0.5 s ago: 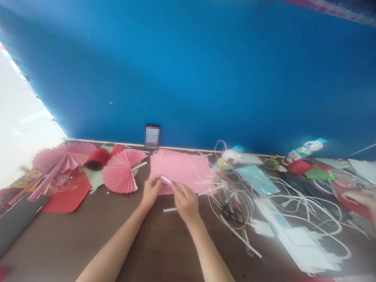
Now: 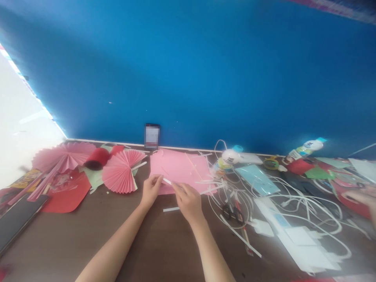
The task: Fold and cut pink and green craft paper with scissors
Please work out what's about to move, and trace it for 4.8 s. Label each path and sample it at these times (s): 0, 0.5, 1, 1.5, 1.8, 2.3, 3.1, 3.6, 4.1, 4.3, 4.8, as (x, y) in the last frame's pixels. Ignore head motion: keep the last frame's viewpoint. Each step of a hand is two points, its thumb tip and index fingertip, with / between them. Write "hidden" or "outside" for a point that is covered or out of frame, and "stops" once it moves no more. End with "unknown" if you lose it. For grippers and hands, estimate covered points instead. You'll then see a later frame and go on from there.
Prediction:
thin white tape roll: (178, 186) (187, 181) (192, 182) (191, 181) (192, 181) (194, 183) hidden hidden (189, 180) stops
narrow folded pink paper strip: (167, 183) (168, 179) (170, 178) (169, 177) (170, 178) (171, 178) (164, 185) (159, 186) (153, 184) (155, 180) (162, 179)
left hand: (163, 177)/(165, 177) (157, 174)/(158, 174) (154, 173)/(155, 172) (153, 173)/(154, 172) (153, 173)/(153, 172) (153, 172)/(154, 174) (168, 185)/(173, 186) (171, 188)/(172, 187) (163, 180)/(165, 182) (158, 183)/(161, 181) (149, 171)/(147, 172)
right hand: (179, 189)/(171, 183) (187, 186)/(178, 181) (196, 185)/(184, 179) (197, 183)/(184, 178) (197, 184)/(183, 177) (188, 182)/(187, 176) (180, 187)/(177, 185) (179, 189)/(175, 190) (194, 185)/(190, 178) (195, 180)/(191, 174) (198, 177)/(196, 170)

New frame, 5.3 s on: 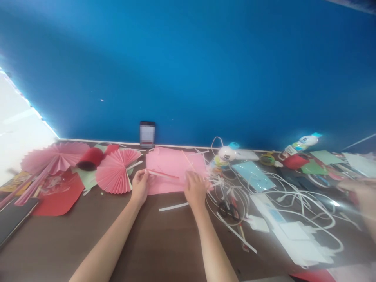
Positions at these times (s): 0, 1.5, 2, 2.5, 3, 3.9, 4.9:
narrow folded pink paper strip: (162, 174) (165, 184) (165, 183) (161, 166) (168, 178) (164, 181) (163, 181)
left hand: (147, 171)/(146, 173) (165, 189)/(162, 185) (166, 187)/(160, 188) (146, 172)/(138, 175) (156, 176)/(148, 176) (165, 182)/(163, 183) (162, 178)/(165, 178)
right hand: (187, 178)/(185, 172) (172, 187)/(167, 182) (174, 184)/(170, 183) (231, 180)/(231, 178) (180, 183)/(178, 175) (171, 186)/(166, 182) (167, 188)/(162, 181)

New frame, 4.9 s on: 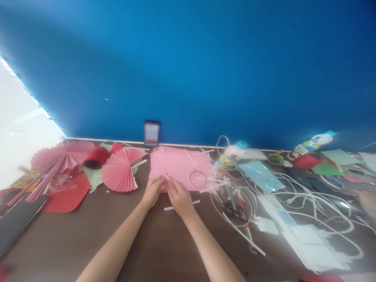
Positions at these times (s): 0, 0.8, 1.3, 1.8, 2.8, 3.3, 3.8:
left hand: (167, 177)/(170, 177) (163, 174)/(166, 174) (159, 171)/(163, 170) (154, 168)/(161, 166) (160, 171)/(165, 170) (167, 180)/(168, 178) (159, 172)/(163, 170)
right hand: (171, 187)/(166, 180) (167, 187)/(168, 195) (169, 188)/(170, 197) (175, 184)/(174, 193) stops

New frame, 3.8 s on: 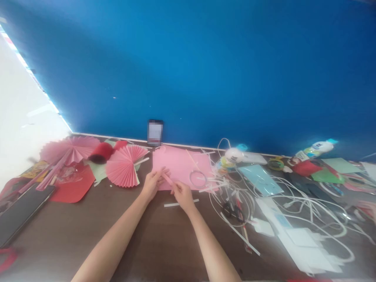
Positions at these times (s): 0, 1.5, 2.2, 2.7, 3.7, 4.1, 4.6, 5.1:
thin white tape roll: (198, 179) (198, 179) (198, 179) (198, 179) (177, 178) (166, 184) (169, 189) (174, 193)
left hand: (162, 169)/(165, 168) (157, 166)/(162, 165) (155, 166)/(160, 163) (157, 167)/(164, 170) (164, 183)/(164, 171) (161, 180)/(163, 176) (160, 179)/(163, 174) (175, 200)/(177, 195)
right hand: (173, 182)/(172, 191) (179, 180)/(175, 185) (181, 178)/(178, 175) (176, 184)/(172, 176) (187, 179)/(182, 178) (176, 183)/(175, 182) (180, 180)/(181, 181) (175, 182)/(175, 181)

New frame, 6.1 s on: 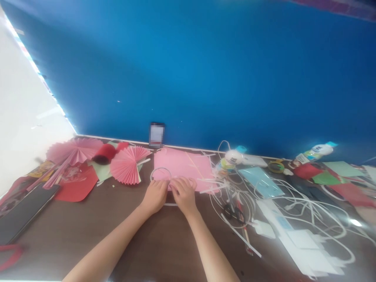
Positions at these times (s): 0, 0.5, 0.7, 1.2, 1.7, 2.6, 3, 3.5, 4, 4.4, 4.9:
thin white tape roll: (161, 176) (161, 177) (160, 178) (150, 174) stops
left hand: (165, 188)/(169, 182) (165, 187)/(168, 185) (161, 181)/(165, 180) (157, 182)/(161, 173) (160, 177)/(160, 175) (166, 184)/(169, 179) (168, 186)/(170, 181) (165, 184)/(168, 181) (167, 185)/(169, 182) (164, 180)/(164, 177) (166, 182)/(167, 181)
right hand: (174, 185)/(170, 181) (174, 186)/(170, 187) (177, 188)/(170, 188) (181, 183)/(187, 168) (184, 181)/(184, 174) (172, 186)/(176, 172) (172, 185)/(176, 171) (173, 183)/(180, 172) (174, 181)/(178, 177) (179, 181)/(179, 182) (180, 181)/(179, 178)

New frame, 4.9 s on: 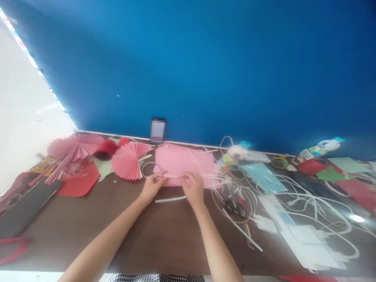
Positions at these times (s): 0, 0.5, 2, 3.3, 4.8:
narrow folded pink paper strip: (173, 176) (171, 178) (174, 176) (175, 175) (163, 175)
round pleated pink paper fan: (130, 161) (130, 161) (130, 161) (135, 156) (153, 151)
left hand: (167, 177)/(168, 177) (168, 181)/(171, 182) (162, 178)/(166, 178) (135, 164)/(135, 166) (159, 175)/(160, 174)
right hand: (181, 176)/(181, 173) (174, 182)/(168, 179) (192, 173)/(189, 172) (176, 179)/(172, 173) (167, 181)/(164, 174)

